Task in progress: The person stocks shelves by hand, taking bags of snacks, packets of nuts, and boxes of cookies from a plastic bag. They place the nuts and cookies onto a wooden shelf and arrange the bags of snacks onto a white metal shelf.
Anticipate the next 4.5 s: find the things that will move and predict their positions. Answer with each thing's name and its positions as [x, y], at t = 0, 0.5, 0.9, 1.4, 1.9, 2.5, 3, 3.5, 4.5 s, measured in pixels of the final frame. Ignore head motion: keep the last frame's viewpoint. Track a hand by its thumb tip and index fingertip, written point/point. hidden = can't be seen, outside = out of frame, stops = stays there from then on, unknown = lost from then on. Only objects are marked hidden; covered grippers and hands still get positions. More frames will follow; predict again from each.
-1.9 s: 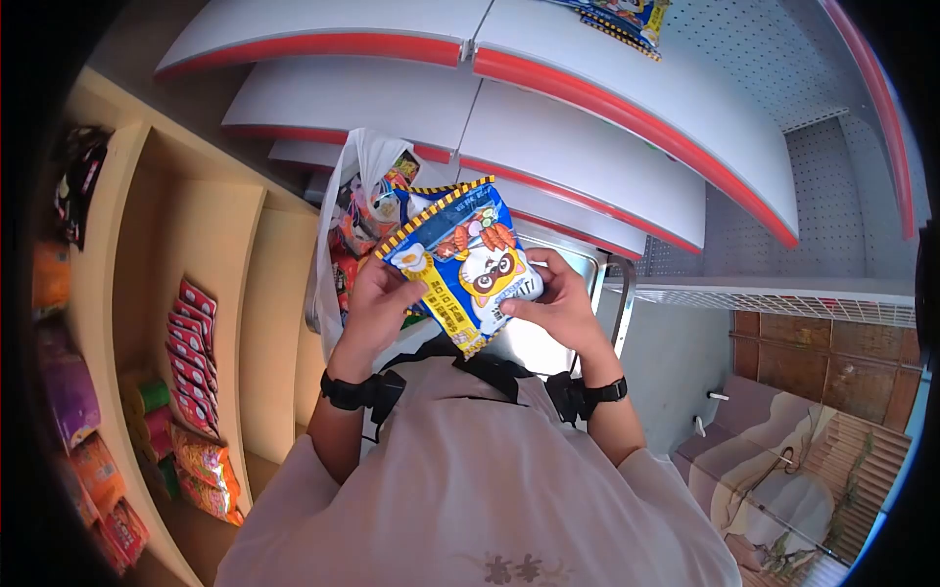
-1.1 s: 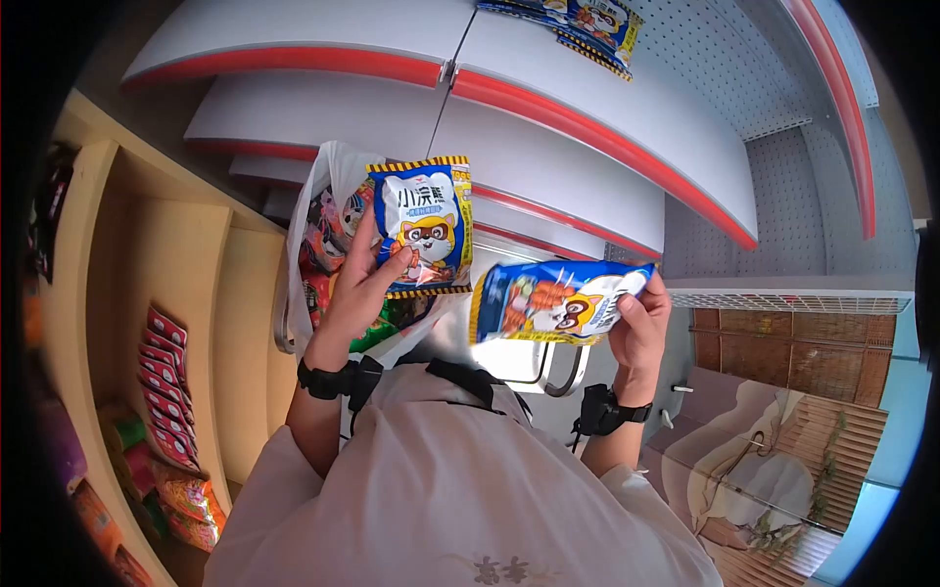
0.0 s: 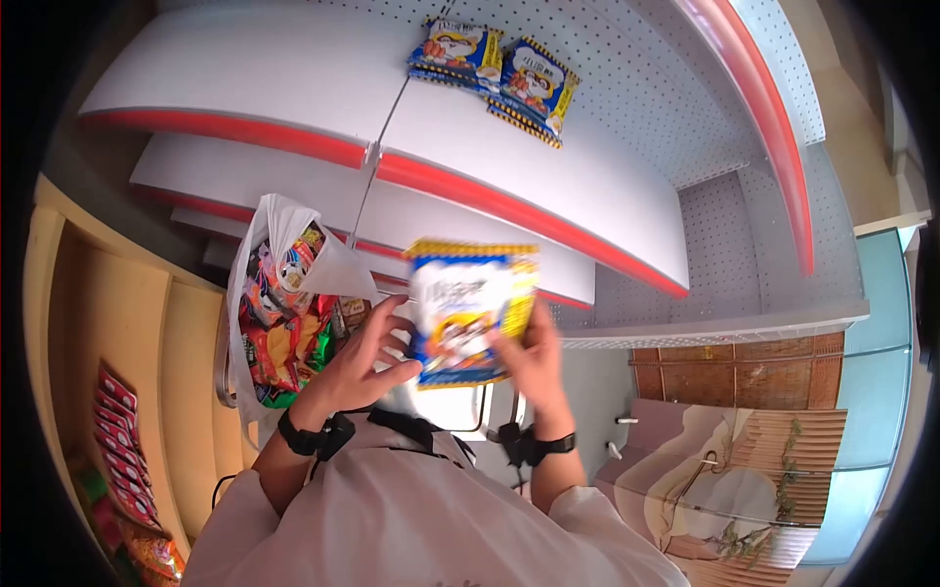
blue raccoon snack packet: [470, 313] [603, 135] [592, 133] [592, 133] [592, 133] [592, 133] [592, 133] hidden hidden
blue raccoon snack packet: hidden hidden hidden hidden [324, 349] [419, 349] [620, 143] [600, 119] [599, 124]
dark red cartoon snack packets: [286, 269] [286, 269] [286, 269] [286, 269] [286, 269] [286, 269] [286, 269] [286, 269] [289, 249]
left hand: [417, 370]/[404, 306] [335, 346]/[327, 324] [386, 368]/[379, 339] [369, 339]/[365, 321] [300, 350]/[304, 335] [382, 326]/[387, 305] [298, 311]/[325, 308] [286, 328]/[306, 328] [287, 270]/[271, 258]
right hand: [491, 331]/[507, 292] [619, 130]/[608, 134] [644, 151]/[653, 158] [489, 382]/[488, 376] [452, 373]/[450, 360] [462, 374]/[454, 340] [648, 153]/[640, 159] [621, 134]/[614, 141] [397, 407]/[390, 401]

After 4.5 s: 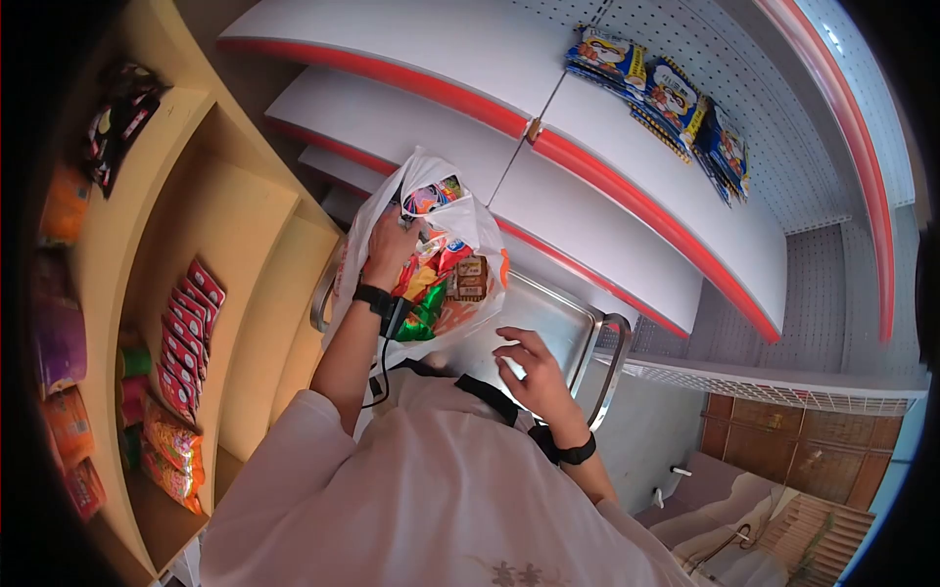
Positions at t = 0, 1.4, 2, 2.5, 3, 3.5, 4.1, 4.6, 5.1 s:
dark red cartoon snack packets: [426, 203] [622, 321] [664, 303] [764, 217] [756, 204] stops
pink snack packets: hidden [423, 213] [423, 213] [423, 213] [423, 213] [423, 213] [477, 265] [478, 312] [480, 327]
white plastic bag of snacks: [430, 264] [430, 264] [430, 264] [430, 264] [430, 264] [430, 264] [425, 279] [407, 293] [401, 288]
left hand: [421, 220]/[406, 206] [594, 323]/[597, 274] [621, 327]/[621, 246] [452, 270]/[455, 242] [416, 270]/[410, 259] [395, 220]/[379, 207] [450, 230]/[444, 226] [455, 301]/[442, 280] [465, 316]/[459, 299]
right hand: [500, 365]/[496, 357] [630, 347]/[639, 308] [647, 333]/[690, 286] [775, 214]/[766, 209] [789, 219]/[800, 221] [610, 371]/[611, 366] [570, 376]/[571, 369] [568, 406]/[568, 399] [594, 433]/[594, 428]

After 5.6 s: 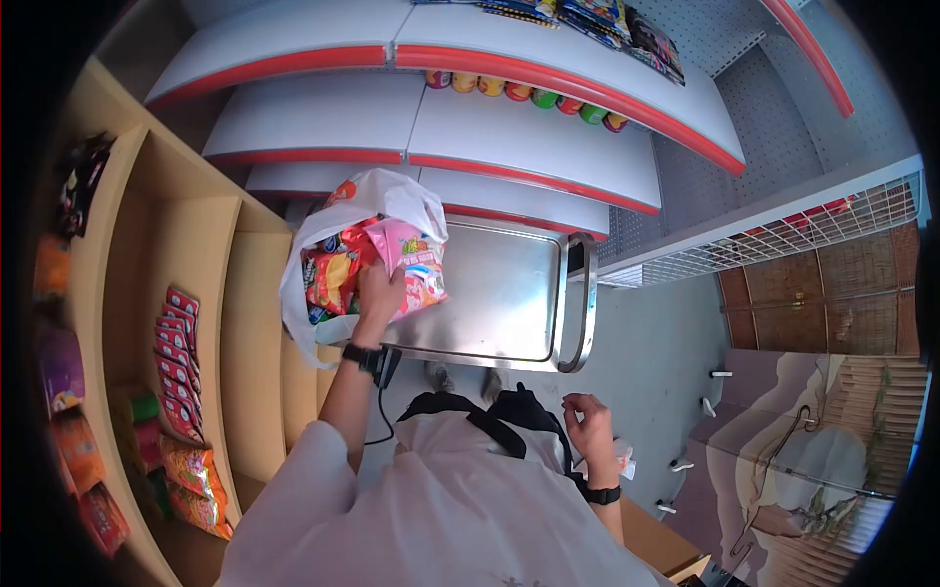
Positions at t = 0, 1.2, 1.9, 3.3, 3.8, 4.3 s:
pink snack packets: [410, 264] [669, 353] [702, 74] stops
brown and yellow raccoon snack packets: [399, 208] [399, 208] [399, 208] [399, 208] [410, 214] [422, 219]
left hand: [400, 269]/[387, 269] [679, 373]/[664, 336] [440, 271]/[439, 264] [408, 242]/[399, 232] [420, 236]/[414, 230] [416, 226]/[415, 229]
right hand: [569, 407]/[567, 401] [679, 386]/[687, 338] [725, 82]/[718, 84] [562, 248]/[557, 243] [563, 242]/[558, 238] [570, 246]/[567, 243]

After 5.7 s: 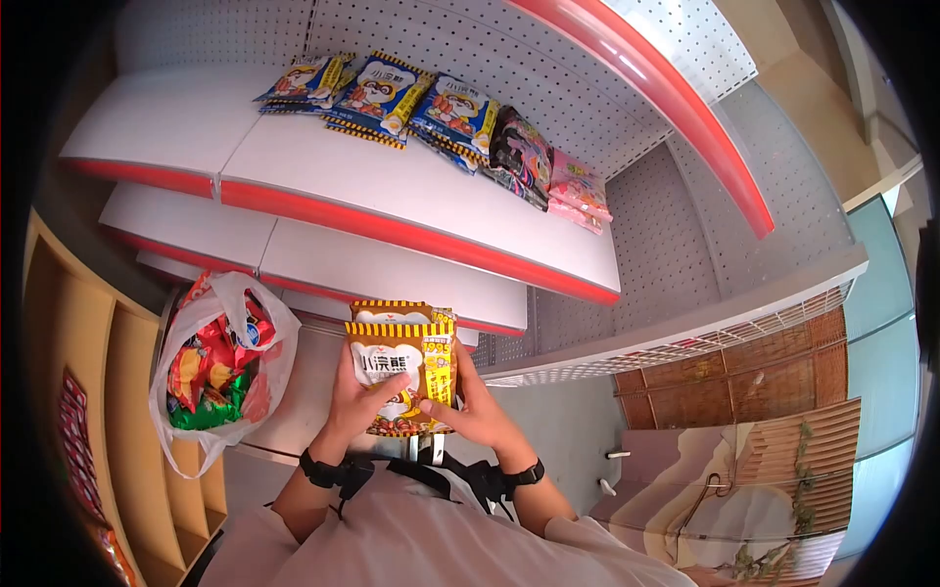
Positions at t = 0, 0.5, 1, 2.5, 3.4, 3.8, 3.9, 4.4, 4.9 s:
brown and yellow raccoon snack packets: [401, 370] [457, 292] [404, 64] [377, 76] [379, 89] [382, 85] stops
left hand: [406, 379]/[380, 335] [348, 378]/[343, 339] [255, 382]/[262, 375] [249, 388]/[256, 381] [258, 382]/[265, 381] [267, 361]/[271, 349] [276, 329]/[279, 305] [375, 124]/[343, 98] [371, 134]/[341, 102]
right hand: [420, 403]/[442, 335] [474, 312]/[491, 268] [424, 48]/[409, 58] [381, 115]/[369, 58] [388, 131]/[405, 55] [379, 96]/[395, 58] [378, 97]/[397, 53] [393, 99]/[404, 50] [392, 100]/[404, 42]

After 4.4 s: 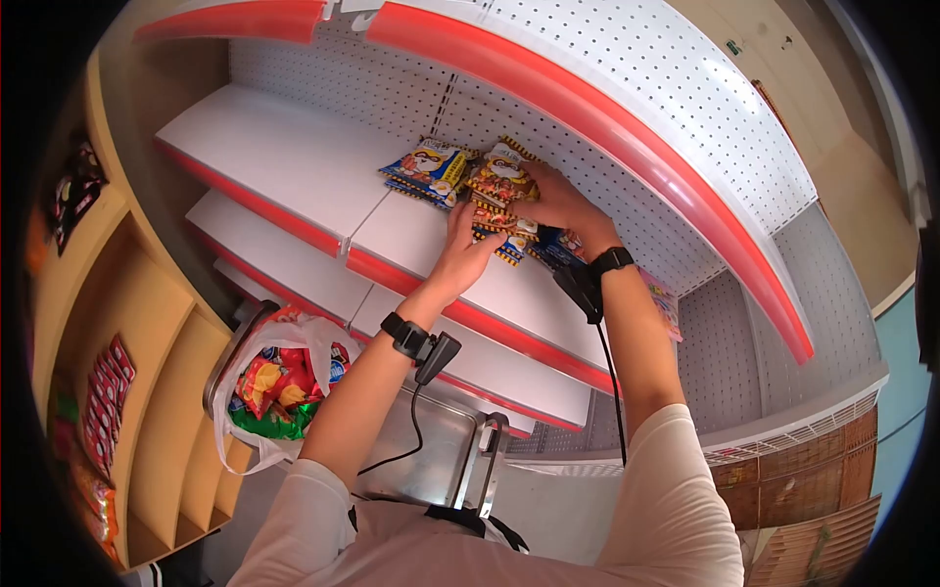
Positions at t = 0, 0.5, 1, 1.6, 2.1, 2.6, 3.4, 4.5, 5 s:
white plastic bag of snacks: [284, 386] [284, 386] [284, 386] [296, 404] [344, 453] [431, 462] [395, 452] stops
green chip bag: [269, 421] [269, 421] [269, 421] [269, 421] [269, 421] [269, 421] [346, 411] [309, 210] [396, 192]
left hand: [501, 233]/[472, 198] [494, 240]/[469, 201] [382, 420]/[383, 405] [378, 388]/[382, 392] [471, 468]/[469, 469] [425, 471]/[410, 452] [366, 435]/[333, 398] [289, 238]/[292, 194] [367, 194]/[386, 161]
right hand: [515, 211]/[526, 163] [514, 211]/[528, 157] [479, 393]/[472, 375] [407, 455]/[402, 439] [443, 478]/[451, 474] [554, 511]/[544, 527] [489, 552]/[497, 562] [406, 459]/[412, 458] [398, 467]/[404, 466]

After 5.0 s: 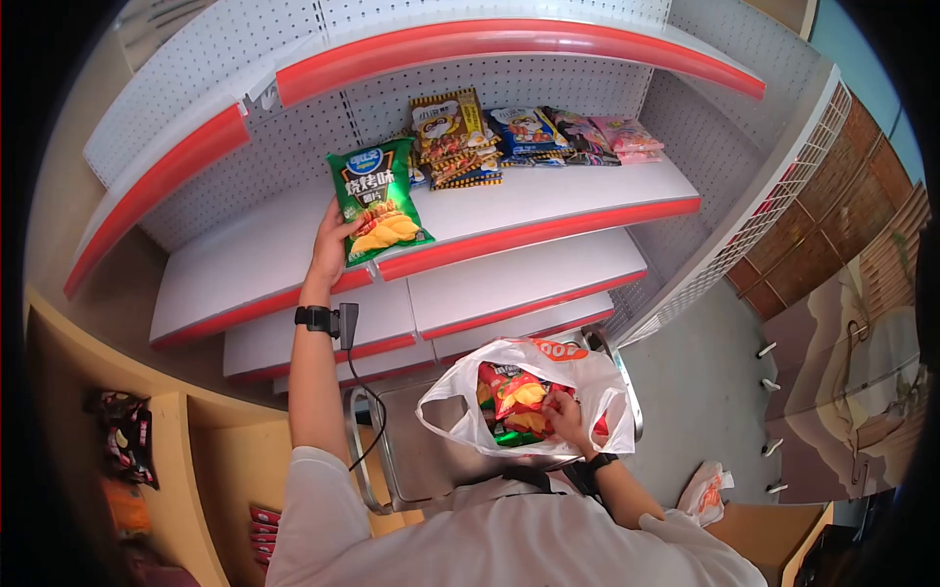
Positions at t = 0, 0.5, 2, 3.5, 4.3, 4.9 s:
red chip bag: [517, 390] [503, 391] [397, 458] [426, 451] stops
green chip bag: hidden hidden [488, 395] [477, 166] [471, 184] [471, 184]
red chip bag: hidden hidden [533, 397] [533, 397] [528, 404] [528, 435]
left hand: [359, 219]/[351, 187] [376, 213]/[343, 180] [411, 476]/[373, 445] [406, 413]/[411, 403] [514, 416]/[501, 407] [504, 460]/[500, 433]
right hand: [542, 407]/[546, 403] [523, 392]/[528, 401] [495, 391]/[493, 368] [472, 190]/[494, 148] [533, 422]/[532, 398] [525, 423]/[531, 406]

